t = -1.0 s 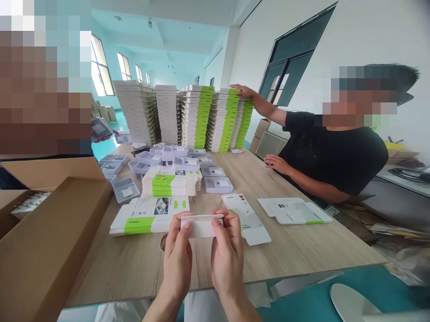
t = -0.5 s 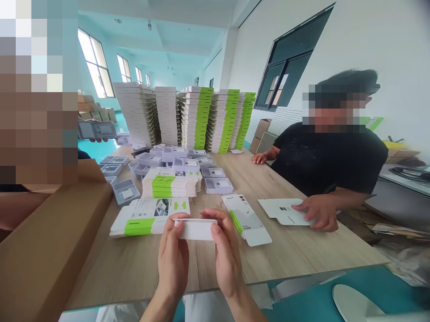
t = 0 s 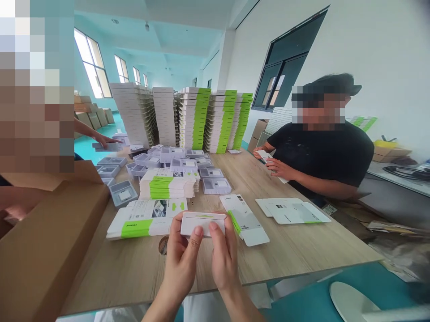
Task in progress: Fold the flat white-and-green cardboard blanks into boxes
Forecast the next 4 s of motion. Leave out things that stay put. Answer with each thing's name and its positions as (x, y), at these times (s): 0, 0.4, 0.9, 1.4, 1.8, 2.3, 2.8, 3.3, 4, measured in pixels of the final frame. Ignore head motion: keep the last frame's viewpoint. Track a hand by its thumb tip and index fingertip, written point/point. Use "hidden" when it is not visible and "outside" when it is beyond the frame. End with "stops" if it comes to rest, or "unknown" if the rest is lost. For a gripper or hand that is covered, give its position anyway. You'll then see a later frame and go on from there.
white-and-green cardboard box: (203, 224) (193, 229) (196, 248) (214, 220) (227, 210) (233, 207) stops
white-and-green cardboard box: (146, 216) (146, 216) (146, 216) (147, 215) (172, 211) (193, 251) (197, 278) (194, 251) (201, 255)
left hand: (199, 225)/(193, 215) (193, 223)/(187, 216) (188, 225)/(186, 232) (159, 227)/(161, 214) (148, 229)/(153, 222) (178, 247)/(182, 244) (178, 300)/(204, 275) (191, 253)/(192, 257) (188, 250)/(164, 223)
right hand: (215, 218)/(209, 220) (222, 216)/(205, 207) (204, 227)/(196, 227) (209, 231)/(214, 218) (227, 223)/(229, 207) (203, 225)/(204, 214) (201, 233)/(207, 232) (202, 246)/(190, 245) (208, 246)/(208, 225)

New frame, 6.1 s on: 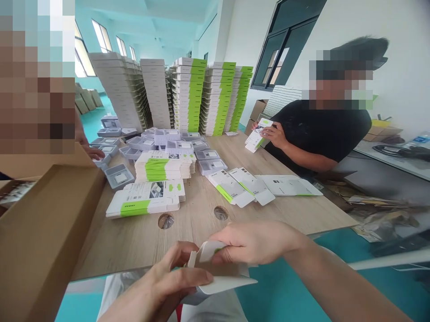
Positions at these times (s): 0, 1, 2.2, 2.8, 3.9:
white-and-green cardboard box: (218, 273) (208, 261) (210, 218) (203, 213) (202, 206)
left hand: (190, 288)/(215, 281) (203, 250)/(212, 243) (210, 201)/(207, 210) (208, 197)/(203, 206) (201, 208)/(198, 200)
right hand: (213, 260)/(207, 272) (206, 247)/(204, 244) (216, 207)/(219, 212) (224, 222)/(209, 204) (210, 191)/(220, 192)

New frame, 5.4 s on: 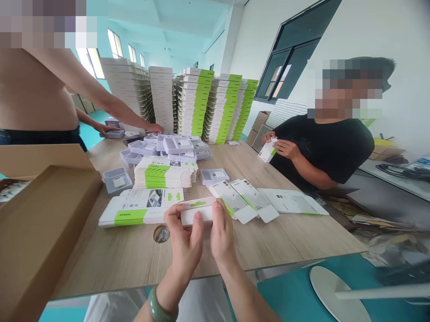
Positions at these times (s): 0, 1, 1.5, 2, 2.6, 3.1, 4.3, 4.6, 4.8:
white-and-green cardboard box: (198, 214) (203, 218) (205, 221) (202, 223) (194, 225) (201, 239) (209, 255) (189, 238) (195, 233)
left hand: (195, 212)/(184, 208) (186, 212)/(194, 216) (187, 215)/(195, 216) (183, 219)/(195, 222) (168, 217)/(182, 213) (182, 211)/(186, 197) (203, 251)/(201, 241) (186, 230)/(186, 225) (188, 228)/(189, 226)
right hand: (214, 200)/(209, 211) (218, 208)/(214, 217) (222, 210)/(212, 217) (219, 215)/(209, 221) (209, 226)/(210, 206) (215, 223)/(214, 212) (225, 219)/(214, 209) (199, 243)/(207, 217) (209, 232)/(208, 217)

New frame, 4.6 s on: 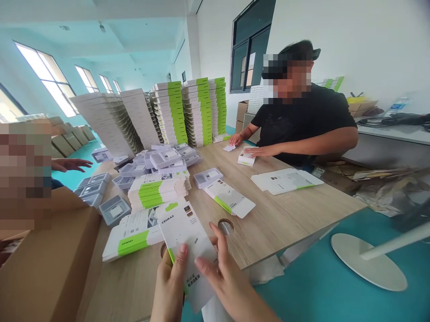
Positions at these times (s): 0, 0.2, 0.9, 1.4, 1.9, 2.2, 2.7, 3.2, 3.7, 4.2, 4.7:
white-and-green cardboard box: (188, 249) (194, 242) (229, 190) (235, 187) stops
white-and-green cardboard box: (137, 232) (137, 232) (144, 228) (172, 233) (185, 296) (191, 292) (185, 263) (189, 242) (193, 249) (194, 248) (192, 253)
left hand: (186, 241)/(188, 236) (187, 238)/(192, 236) (151, 237)/(154, 224) (161, 246)/(168, 245) (172, 300)/(196, 289) (178, 315)/(205, 277) (184, 255)/(190, 256) (188, 250)/(183, 241) (189, 262)/(172, 237) (183, 260)/(171, 234) (178, 260)/(186, 251)
right hand: (203, 250)/(207, 222) (209, 236)/(208, 221) (230, 205)/(220, 195) (207, 230)/(200, 208) (193, 245)/(206, 248) (190, 251)/(200, 240) (197, 252)/(189, 256) (204, 242)/(197, 236) (212, 244)/(208, 217) (218, 242)/(221, 227) (194, 198)/(191, 213)

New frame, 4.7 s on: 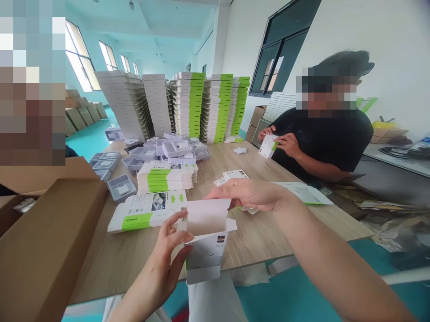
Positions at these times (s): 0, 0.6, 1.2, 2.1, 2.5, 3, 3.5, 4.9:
white-and-green cardboard box: (206, 240) (207, 247) (208, 249) (208, 249) (207, 246) (206, 248) (206, 231) (204, 222)
left hand: (180, 245)/(191, 238) (183, 249)/(198, 246) (189, 252)/(193, 232) (210, 223)/(211, 214) (203, 220)/(210, 219) (199, 220)/(200, 209) (196, 234)/(190, 225) (192, 206)/(193, 215)
right hand: (211, 190)/(202, 204) (213, 221)/(216, 235) (195, 221)/(214, 238) (224, 223)/(218, 231) (221, 217)/(219, 218) (232, 228)/(211, 238) (226, 216)/(214, 223) (214, 202)/(207, 203)

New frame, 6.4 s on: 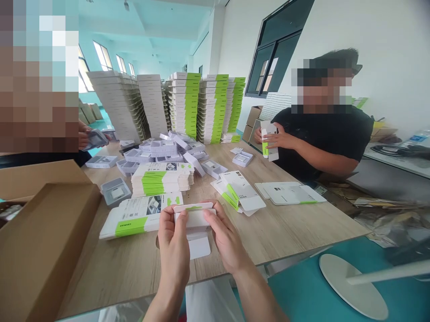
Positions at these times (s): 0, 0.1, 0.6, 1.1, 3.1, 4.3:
white-and-green cardboard box: (194, 224) (195, 224) (195, 227) (198, 231) (192, 223) (224, 191)
flat white-and-green cardboard blank: (139, 216) (139, 216) (139, 216) (139, 216) (139, 216) (156, 226)
left hand: (185, 207)/(179, 210) (186, 207)/(181, 211) (182, 213)/(181, 216) (183, 221)/(190, 227) unknown
right hand: (206, 208)/(201, 206) (204, 207)/(199, 207) (211, 213)/(199, 210) (212, 215)/(203, 224) (209, 210)/(198, 206) (212, 197)/(214, 190)

